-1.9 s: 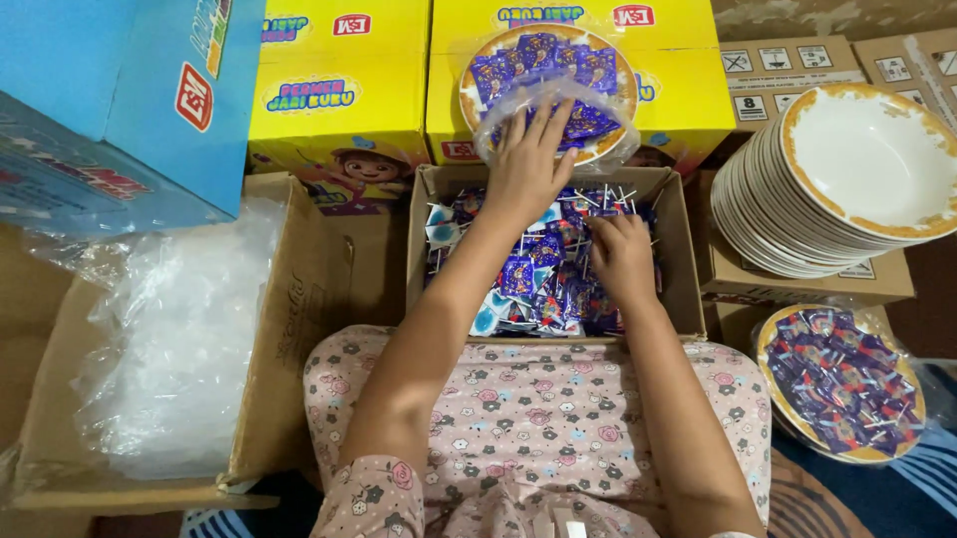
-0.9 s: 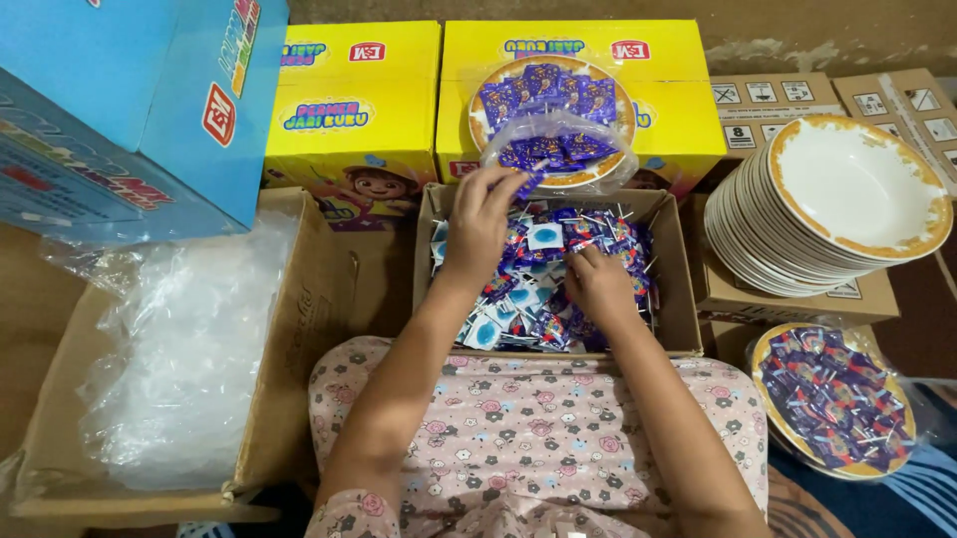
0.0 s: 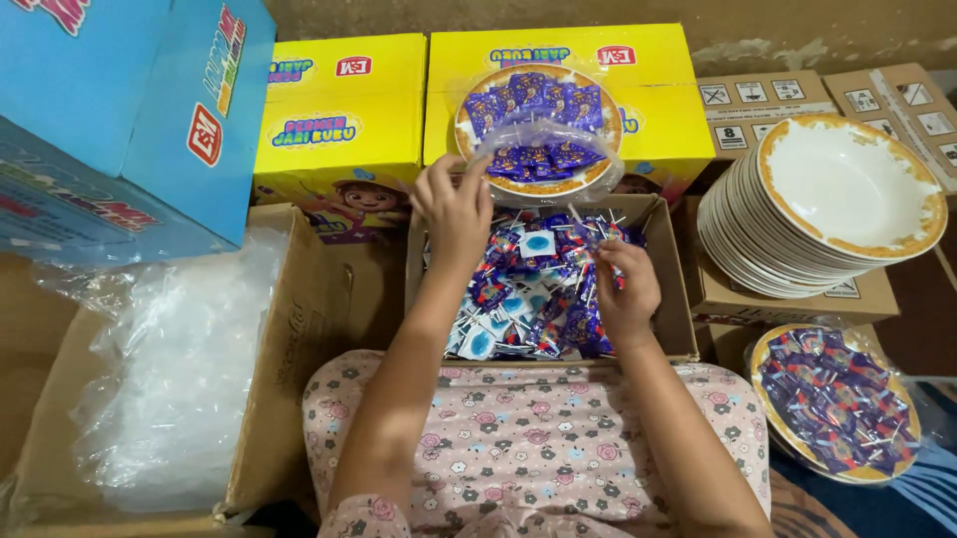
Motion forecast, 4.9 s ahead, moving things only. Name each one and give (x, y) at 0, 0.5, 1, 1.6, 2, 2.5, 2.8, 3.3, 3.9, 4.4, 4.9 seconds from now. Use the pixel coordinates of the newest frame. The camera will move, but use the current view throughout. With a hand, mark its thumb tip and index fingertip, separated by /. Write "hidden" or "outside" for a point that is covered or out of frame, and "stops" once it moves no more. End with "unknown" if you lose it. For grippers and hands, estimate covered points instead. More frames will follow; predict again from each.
purple wrapped lollipop: hidden hidden hidden hidden hidden (531, 267) (540, 273) (558, 203) (497, 162) hidden hidden
purple wrapped lollipop: hidden hidden hidden hidden hidden hidden hidden (517, 252) (477, 227) (534, 161) hidden
left hand: (482, 181)/(489, 161) (455, 234)/(462, 216) (452, 236)/(463, 216) (472, 257)/(476, 251) (495, 285)/(499, 274) (513, 262)/(513, 246) (536, 275)/(539, 259) (496, 252)/(510, 241) (458, 233)/(467, 219) (475, 234)/(472, 212) (467, 233)/(470, 215)
right hand: (597, 252)/(599, 253) (522, 150)/(521, 151) (475, 192)/(492, 157) (541, 246)/(536, 245) (529, 263)/(529, 251) (535, 265)/(532, 253) (541, 266)/(539, 253) (568, 212)/(564, 198) (501, 168)/(498, 152) (548, 172)/(538, 168) (515, 157)/(518, 136)

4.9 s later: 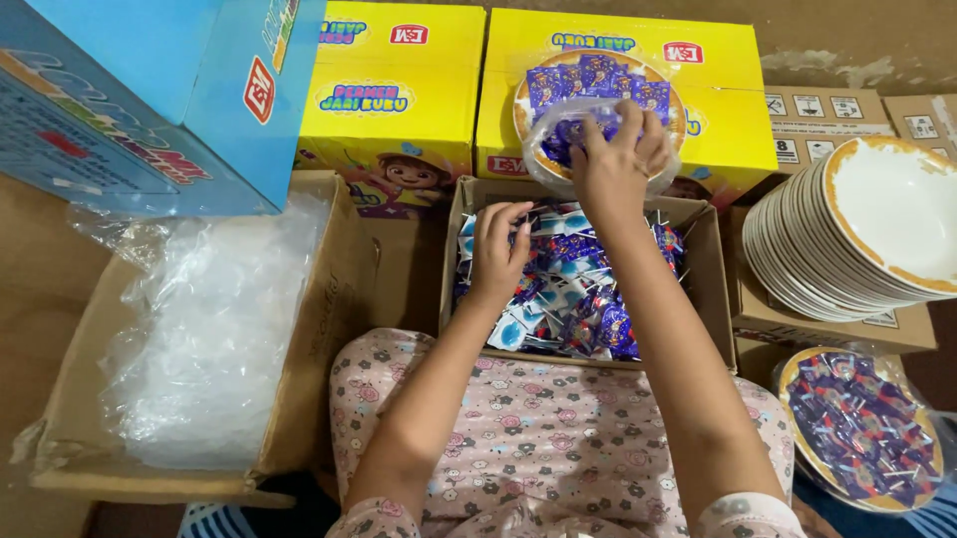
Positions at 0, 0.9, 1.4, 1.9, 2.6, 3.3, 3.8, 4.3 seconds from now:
purple and white wrapped red lollipop: hidden hidden hidden hidden (554, 233) (627, 150) hidden hidden
purple and white wrapped red lollipop: hidden hidden hidden hidden (608, 249) (608, 250) (616, 247) (592, 196)
left hand: (525, 222)/(530, 204) (547, 283)/(551, 273) (572, 259)/(571, 258) (558, 245)/(555, 242) (553, 234)/(546, 225) (620, 160)/(631, 157) (631, 209)/(641, 192) (579, 209)/(596, 195)
right hand: (577, 148)/(586, 126) (644, 262)/(641, 258) (589, 263)/(584, 252) (585, 245)/(582, 239) (615, 245)/(620, 233) (611, 248)/(617, 231) (606, 249)/(614, 230) (660, 226)/(665, 215)

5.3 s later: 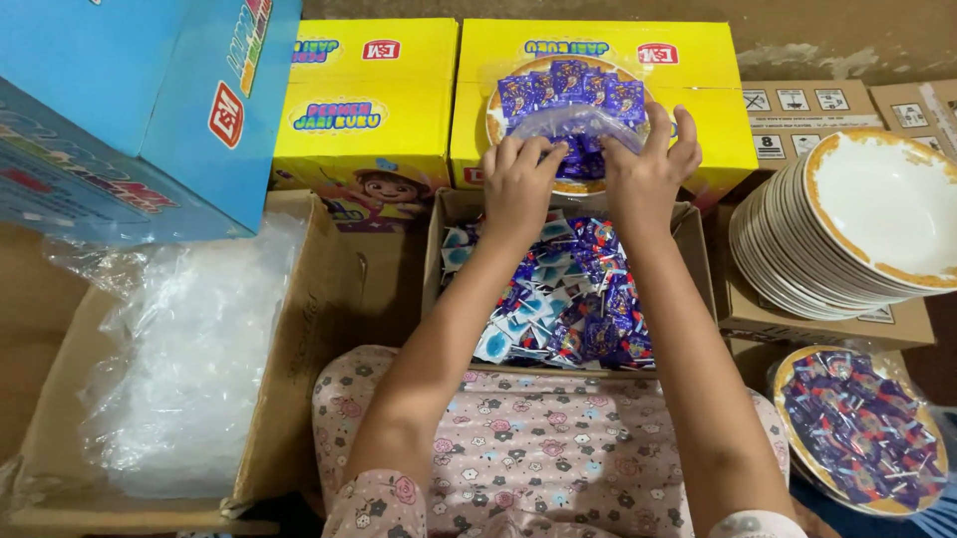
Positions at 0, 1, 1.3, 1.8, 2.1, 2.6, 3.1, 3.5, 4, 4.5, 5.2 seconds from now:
purple wrapped lollipop: hidden hidden hidden hidden hidden hidden hidden (541, 276) (541, 303) (594, 157) hidden
left hand: (552, 158)/(563, 151) (541, 172)/(545, 146) (542, 174)/(553, 155) (528, 198)/(544, 174) (507, 254)/(509, 235) (494, 269)/(496, 256) (521, 258)/(521, 250) (539, 257)/(548, 243) (544, 299)/(543, 245) (497, 233)/(494, 211) (496, 231)/(495, 212)
right hand: (604, 141)/(607, 147) (604, 161)/(611, 145) (602, 151)/(607, 158) (600, 201)/(594, 194) (627, 265)/(620, 256) (585, 267)/(584, 263) (562, 252)/(562, 248) (550, 276)/(543, 269) (552, 280)/(543, 272) (601, 171)/(603, 174) (572, 152)/(572, 153)

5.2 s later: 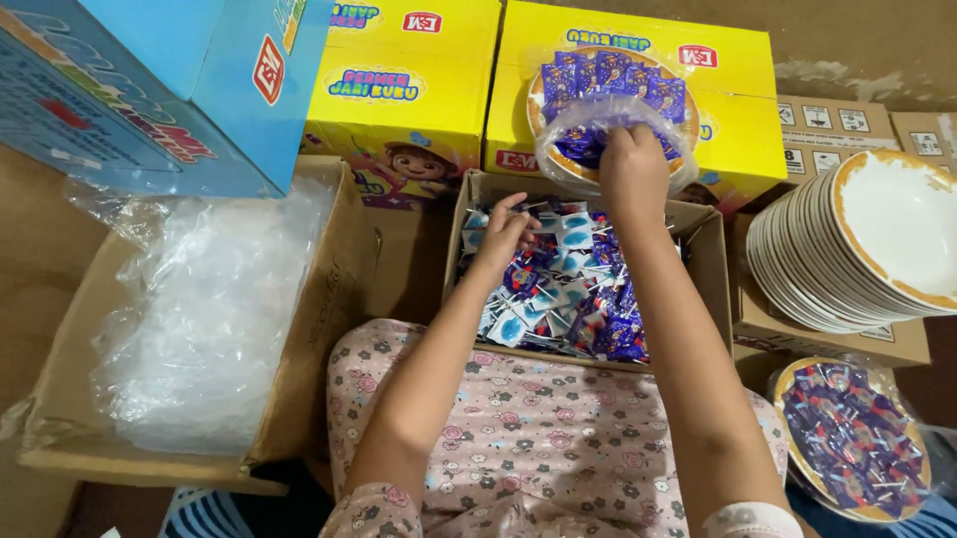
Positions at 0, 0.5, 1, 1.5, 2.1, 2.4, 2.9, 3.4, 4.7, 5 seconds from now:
purple wrapped lollipop: hidden hidden hidden (574, 265) (586, 273) (631, 188) (617, 150) hidden hidden hidden
left hand: (525, 215)/(524, 197) (518, 226)/(516, 208) (526, 235)/(529, 222) (574, 244)/(587, 243) (572, 268)/(579, 249) (557, 237)/(561, 219) (552, 235)/(553, 220) (552, 239)/(554, 223) (521, 246)/(519, 233) (538, 234)/(542, 222)
right hand: (614, 142)/(614, 143) (628, 245)/(626, 242) (600, 278)/(600, 254) (580, 267)/(579, 255) (600, 268)/(597, 263) (661, 204)/(666, 205) (636, 153)/(638, 158) (620, 156)/(631, 119) (570, 226)/(574, 222) (595, 248)/(599, 241)

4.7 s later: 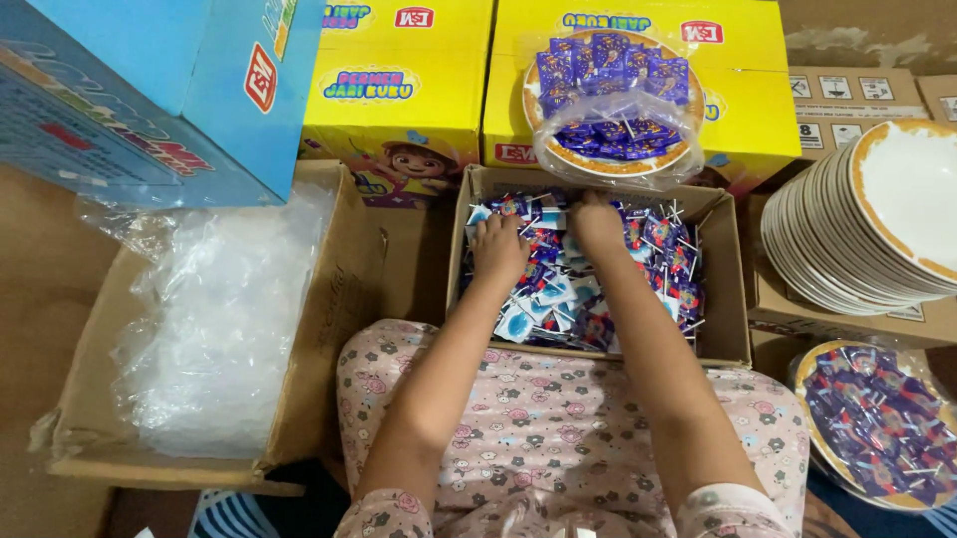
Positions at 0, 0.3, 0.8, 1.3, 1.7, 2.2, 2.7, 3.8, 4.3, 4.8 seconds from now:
purple wrapped lollipop: hidden hidden (558, 235) (646, 155) (641, 131) hidden hidden hidden hidden hidden
left hand: (523, 240)/(521, 226) (539, 227)/(542, 215) (553, 226)/(546, 200) (547, 215)/(545, 196) (548, 214)/(545, 197) (519, 220)/(519, 206) (520, 232)/(522, 225) (526, 233)/(527, 224) stops
right hand: (574, 217)/(578, 213) (599, 239)/(603, 232) (580, 264)/(579, 257) (679, 192)/(682, 189) (665, 139)/(667, 147) (661, 231)/(658, 224) (628, 262)/(623, 256) (634, 171)/(629, 172) (640, 178)/(630, 170) (647, 288)/(636, 281)

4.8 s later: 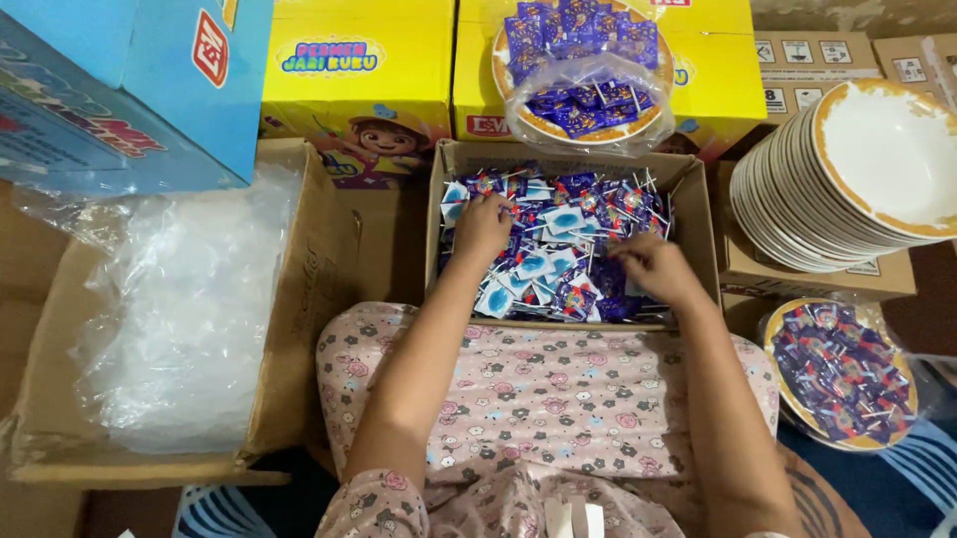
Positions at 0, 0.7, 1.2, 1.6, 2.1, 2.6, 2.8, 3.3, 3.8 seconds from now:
purple wrapped lollipop: hidden (633, 234) (602, 132) (565, 111) hidden hidden hidden hidden hidden
left hand: (505, 212)/(507, 206) (506, 212)/(510, 206) (508, 211)/(509, 204) (509, 213)/(509, 206) (511, 120)/(495, 86) (537, 150)/(521, 132) (524, 177)/(515, 175) (503, 182)/(499, 146) (535, 154)/(509, 183)
right hand: (623, 259)/(612, 253) (636, 243)/(651, 233) (631, 137)/(630, 143) (567, 138)/(564, 135) (585, 142)/(591, 133) (584, 131)/(589, 124) (585, 134)/(590, 129) (573, 132)/(584, 133) (588, 133)/(595, 138)

